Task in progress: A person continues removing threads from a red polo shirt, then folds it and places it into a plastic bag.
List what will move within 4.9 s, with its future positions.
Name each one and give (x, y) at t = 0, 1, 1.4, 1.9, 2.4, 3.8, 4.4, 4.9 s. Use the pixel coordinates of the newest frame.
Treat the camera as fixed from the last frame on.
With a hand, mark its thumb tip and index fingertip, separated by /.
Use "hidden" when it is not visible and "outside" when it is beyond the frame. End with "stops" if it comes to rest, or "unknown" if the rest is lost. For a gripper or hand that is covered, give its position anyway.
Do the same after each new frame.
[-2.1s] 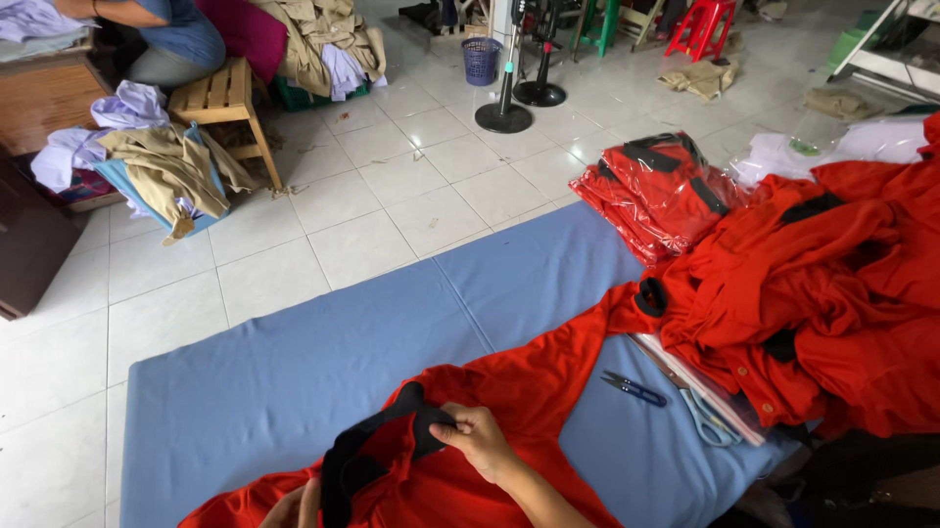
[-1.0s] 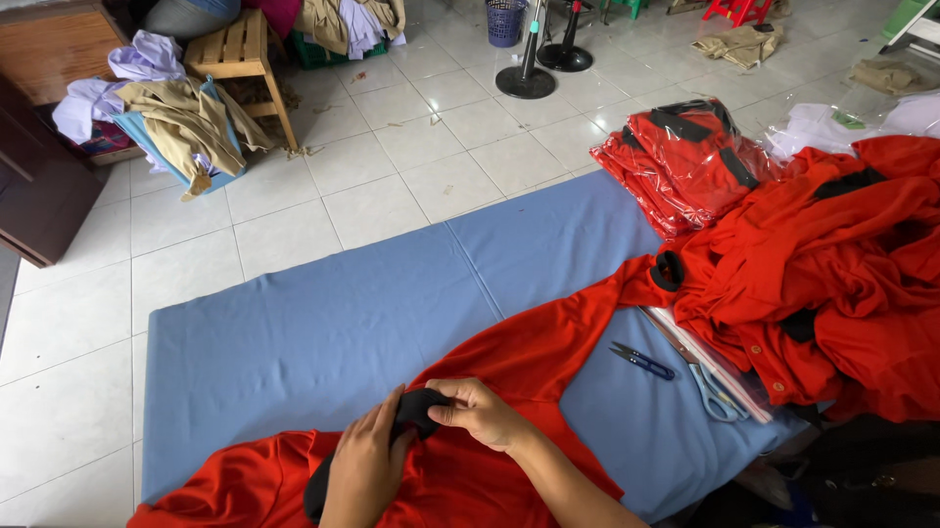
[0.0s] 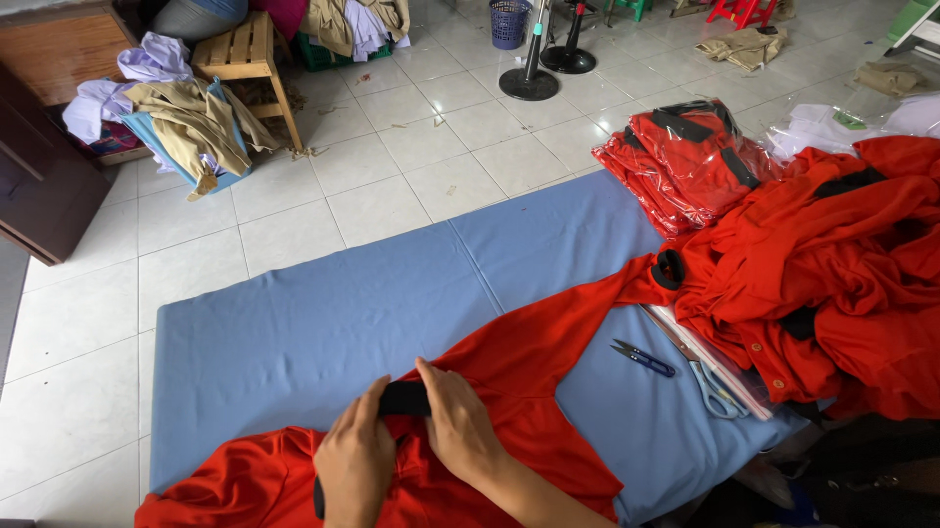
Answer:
red long-sleeved polo shirt with black collar: (426, 481) (425, 482) (412, 514) (418, 525) (413, 515) (446, 509) (431, 512) (392, 502)
dark blue thread snips: (643, 358) (643, 358) (643, 358) (643, 358) (643, 358) (635, 354) (671, 350) (671, 350)
left hand: (369, 433)/(385, 388) (355, 465)/(350, 447) (357, 477)/(357, 470) (378, 495)/(378, 480) (311, 485)/(302, 457) (308, 495)/(314, 455) outside outside
right hand: (437, 407)/(422, 372) (450, 400)/(407, 372) (475, 357)/(437, 338) (481, 361)/(447, 333) (464, 372)/(438, 356) (616, 372)/(614, 338) (584, 340)/(588, 326) (440, 321)/(431, 319)

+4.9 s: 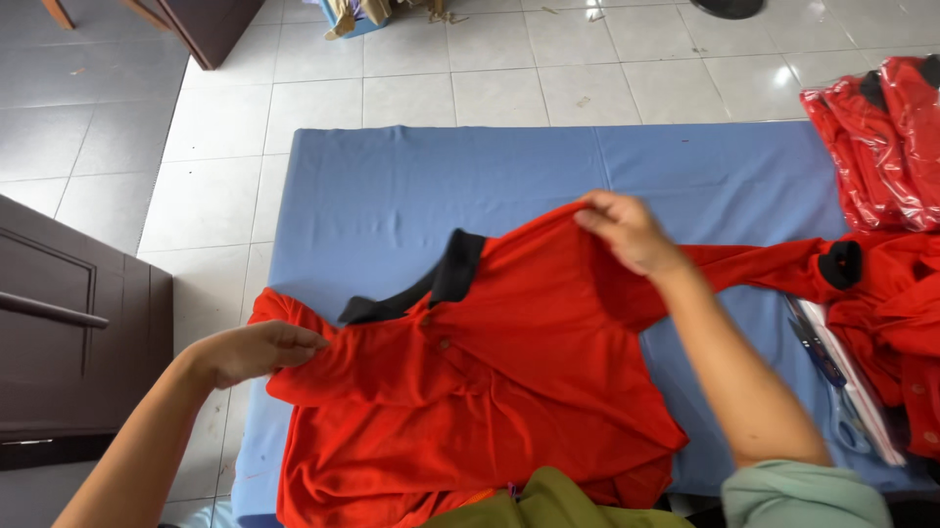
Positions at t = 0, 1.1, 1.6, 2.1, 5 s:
red long-sleeved polo shirt with black collar: (477, 374) (534, 264) (573, 233) (610, 203) (471, 325)
right hand: (577, 225)/(568, 221) (910, 138)/outside unknown

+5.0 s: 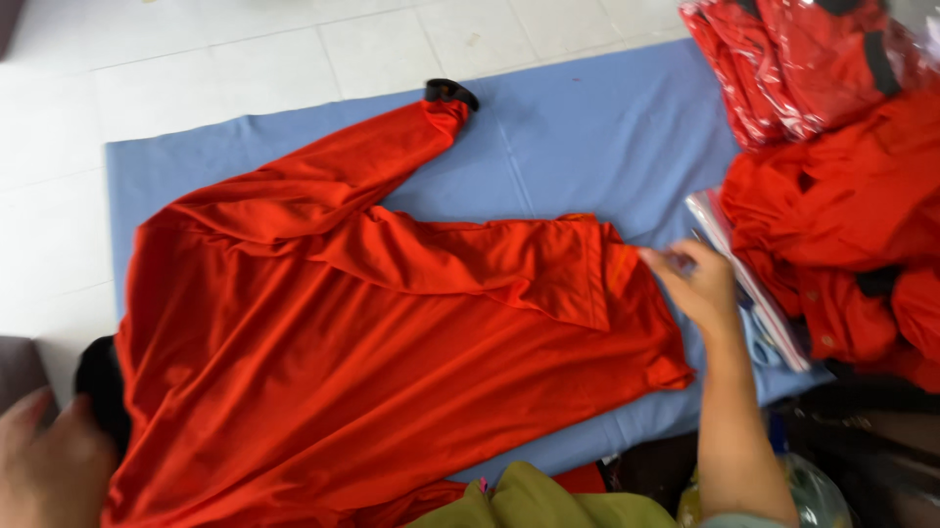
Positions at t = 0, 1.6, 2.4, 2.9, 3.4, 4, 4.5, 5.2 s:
red long-sleeved polo shirt with black collar: (382, 345) (396, 267) (403, 309) (396, 308) (398, 310) (389, 314) (398, 318) (399, 320)
left hand: (101, 432)/(95, 412) (210, 466)/(219, 462) outside unknown
right hand: (649, 263)/(667, 270) (650, 300)/(669, 315) (673, 353)/(704, 342) (682, 374)/(706, 364) (604, 262)/(612, 227) (586, 240)/(591, 227) (663, 258)/(666, 257) (678, 382)/(708, 396)

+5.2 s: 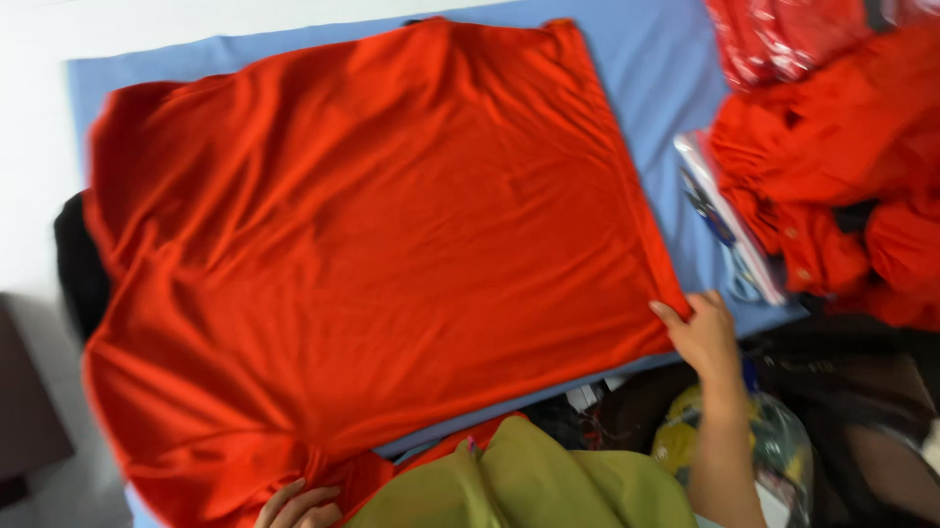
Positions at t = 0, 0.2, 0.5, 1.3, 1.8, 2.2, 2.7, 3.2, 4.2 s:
red long-sleeved polo shirt with black collar: (382, 249) (383, 249) (400, 250) (390, 188) (375, 179) (378, 194) (380, 218) (367, 214) (384, 208)
left hand: (313, 515)/(337, 516) outside outside (16, 129)/(133, 153) (105, 352)/(105, 358) (52, 401)/(64, 387) (103, 407)/(103, 411) (65, 377)/(75, 400) (79, 381)/(7, 396)
right hand: (657, 311)/(684, 326) (675, 314)/(698, 316) (680, 342)/(671, 326) (640, 167)/(636, 165) (633, 186)/(651, 181) (654, 194)/(671, 181) (653, 224)/(667, 212) (632, 207)/(653, 200) (639, 210)/(658, 213)

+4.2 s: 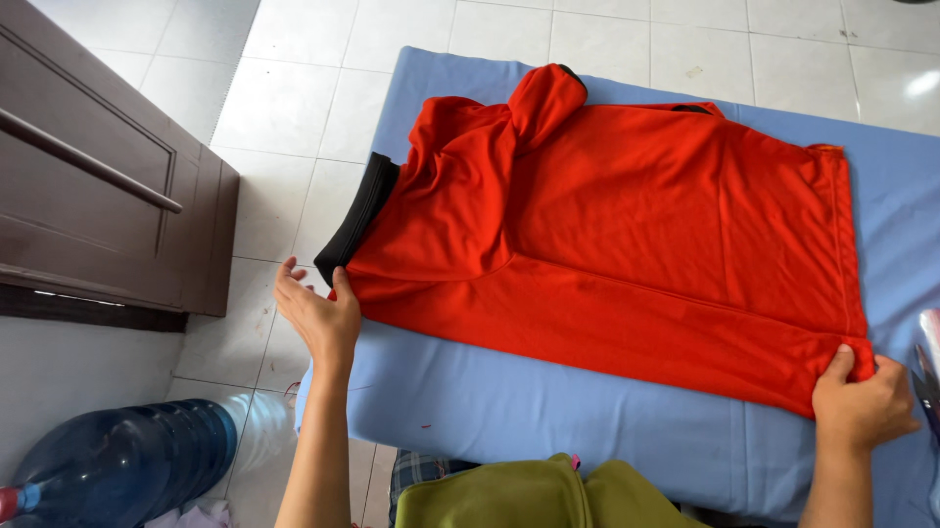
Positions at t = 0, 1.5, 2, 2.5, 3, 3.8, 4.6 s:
red long-sleeved polo shirt with black collar: (595, 249) (597, 252) (601, 247) (591, 246) (595, 249) (587, 245) (587, 298)
left hand: (338, 281)/(297, 269) (216, 346)/(202, 332) (331, 282)/(324, 283) (330, 277)/(324, 282) (342, 276)/(333, 286) (346, 294)/(309, 290) (324, 361)/(292, 332)
right hand: (846, 360)/(871, 374) (845, 358)/(872, 375) (886, 397)/(899, 424) (863, 378)/(874, 392) (872, 380)/(885, 392) (861, 374)/(886, 397) (875, 412)/(914, 402)

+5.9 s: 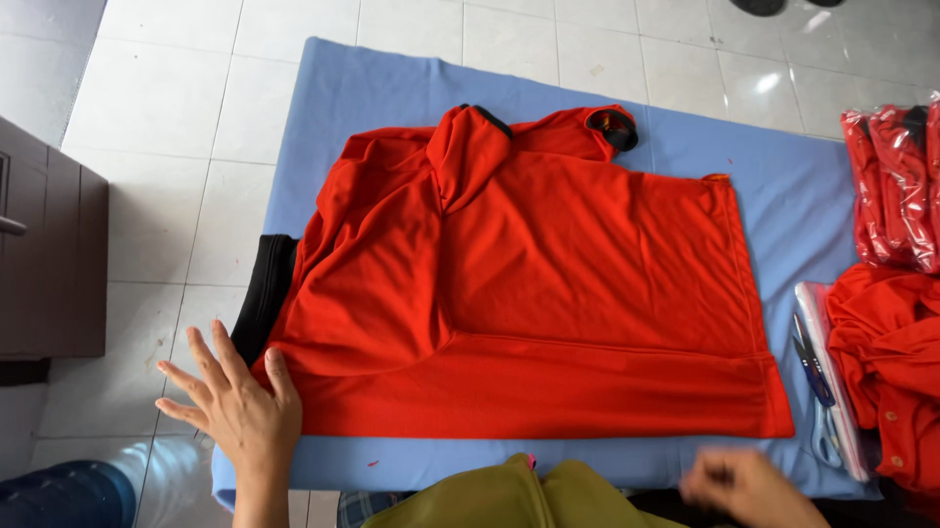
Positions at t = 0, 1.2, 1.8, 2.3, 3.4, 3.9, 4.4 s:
red long-sleeved polo shirt with black collar: (514, 293) (513, 298) (522, 294) (528, 295) (540, 294) (544, 285) (556, 284)
left hand: (273, 359)/(213, 334) (307, 390)/(236, 327) (307, 383)/(240, 330) (291, 401)/(313, 379) (512, 392)/(505, 333) (546, 399)/(564, 358) (703, 379)/(672, 356)
right hand: (686, 494)/(688, 504) (685, 367)/(684, 356) (729, 407)/(732, 403) (676, 370)/(679, 380) (705, 367)/(708, 367) (762, 447)/(749, 441) (690, 393)/(687, 403)

